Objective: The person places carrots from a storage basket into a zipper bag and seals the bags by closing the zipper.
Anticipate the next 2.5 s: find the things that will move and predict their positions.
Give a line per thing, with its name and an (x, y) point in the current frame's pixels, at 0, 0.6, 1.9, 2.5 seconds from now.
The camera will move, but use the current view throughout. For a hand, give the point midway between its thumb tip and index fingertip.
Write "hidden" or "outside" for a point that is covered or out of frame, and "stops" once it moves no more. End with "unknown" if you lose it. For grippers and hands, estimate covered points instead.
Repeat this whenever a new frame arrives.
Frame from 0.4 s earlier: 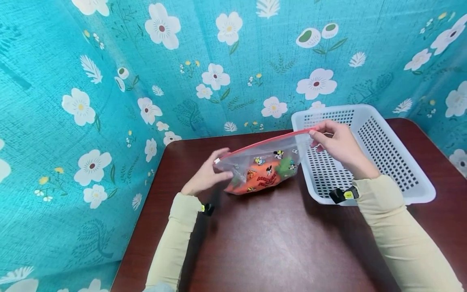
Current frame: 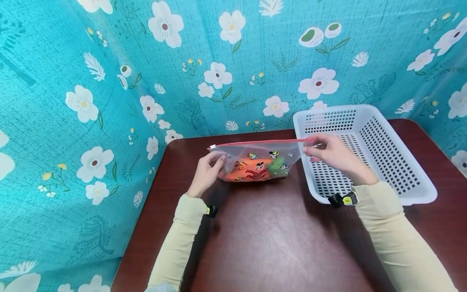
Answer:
clear Mickey zipper bag with carrots: (257, 162) (249, 173) (250, 170) (254, 168)
left hand: (231, 157) (212, 151) (225, 176) (228, 173)
right hand: (308, 147) (299, 148) (279, 184) (283, 182)

